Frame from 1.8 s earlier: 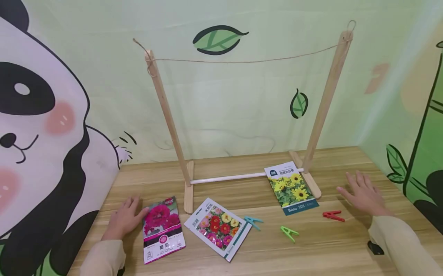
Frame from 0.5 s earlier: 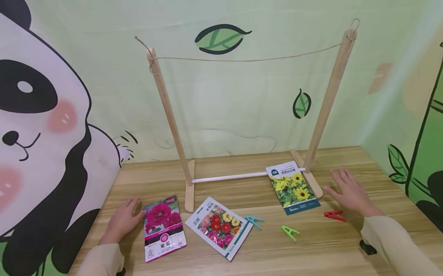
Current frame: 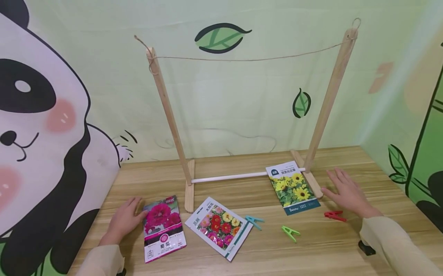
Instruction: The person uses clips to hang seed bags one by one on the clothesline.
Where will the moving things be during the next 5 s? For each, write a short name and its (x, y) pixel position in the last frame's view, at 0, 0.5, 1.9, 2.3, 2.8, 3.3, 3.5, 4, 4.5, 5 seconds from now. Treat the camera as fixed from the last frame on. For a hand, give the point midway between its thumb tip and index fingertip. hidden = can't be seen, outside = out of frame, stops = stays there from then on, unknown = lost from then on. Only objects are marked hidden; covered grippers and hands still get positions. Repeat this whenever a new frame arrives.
right hand: (314, 176) (310, 177) (302, 178) (299, 180) (297, 182) (293, 184) (292, 184) (288, 187) (286, 189) (283, 194)

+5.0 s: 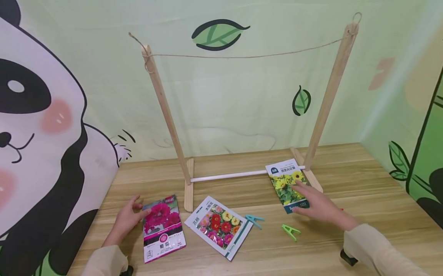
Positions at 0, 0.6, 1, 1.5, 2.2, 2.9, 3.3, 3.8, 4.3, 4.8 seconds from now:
left hand: (149, 197) (152, 198) (152, 199) (154, 200) (155, 202) (155, 204) (154, 206) (154, 206) (151, 204) (151, 203)
right hand: (283, 193) (284, 200) (282, 204) (282, 209) (282, 212) (282, 213) (281, 214) (282, 217) (282, 220) (282, 221)

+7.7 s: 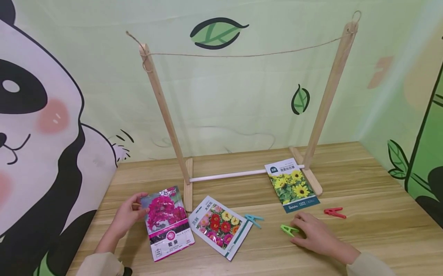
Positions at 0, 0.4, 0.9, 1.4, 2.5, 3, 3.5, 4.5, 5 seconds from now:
green clip: (289, 230) (287, 230) (286, 232) (286, 230) (284, 226) (285, 220) (285, 215) (283, 209) (283, 206)
right hand: (282, 227) (282, 227) (281, 226) (280, 224) (277, 218) (277, 213) (276, 209) (275, 203) (275, 200)

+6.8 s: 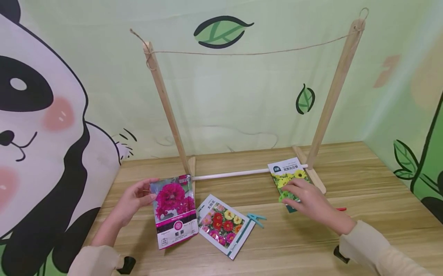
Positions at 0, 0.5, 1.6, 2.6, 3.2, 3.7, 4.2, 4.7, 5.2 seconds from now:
magenta flower seed bag: (174, 211) (174, 210) (172, 201) (181, 189) (185, 183) (189, 179) (192, 176) (193, 174) (194, 173)
green clip: (284, 196) (283, 194) (281, 189) (277, 186) (275, 184) (274, 182) (271, 180) (269, 177) (266, 172)
left hand: (160, 183) (161, 183) (162, 178) (167, 166) (170, 162) (173, 157) (176, 154) (177, 152) (178, 151)
right hand: (275, 192) (272, 190) (272, 185) (269, 183) (268, 181) (265, 178) (265, 177) (262, 174) (260, 168)

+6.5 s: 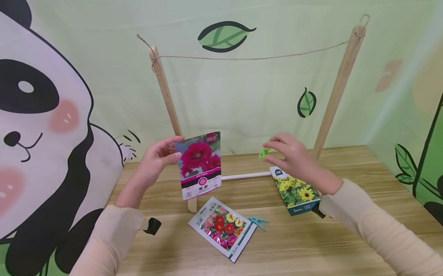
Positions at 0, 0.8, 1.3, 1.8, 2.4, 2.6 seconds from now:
magenta flower seed bag: (200, 165) (206, 159) (209, 153) (208, 149) (207, 144) (206, 142)
green clip: (264, 153) (265, 143) (267, 137) (267, 130) (264, 124) (263, 123)
left hand: (183, 145) (189, 141) (191, 135) (190, 131) (190, 125) (189, 123)
right hand: (258, 153) (258, 143) (261, 136) (261, 131) (258, 125) (258, 123)

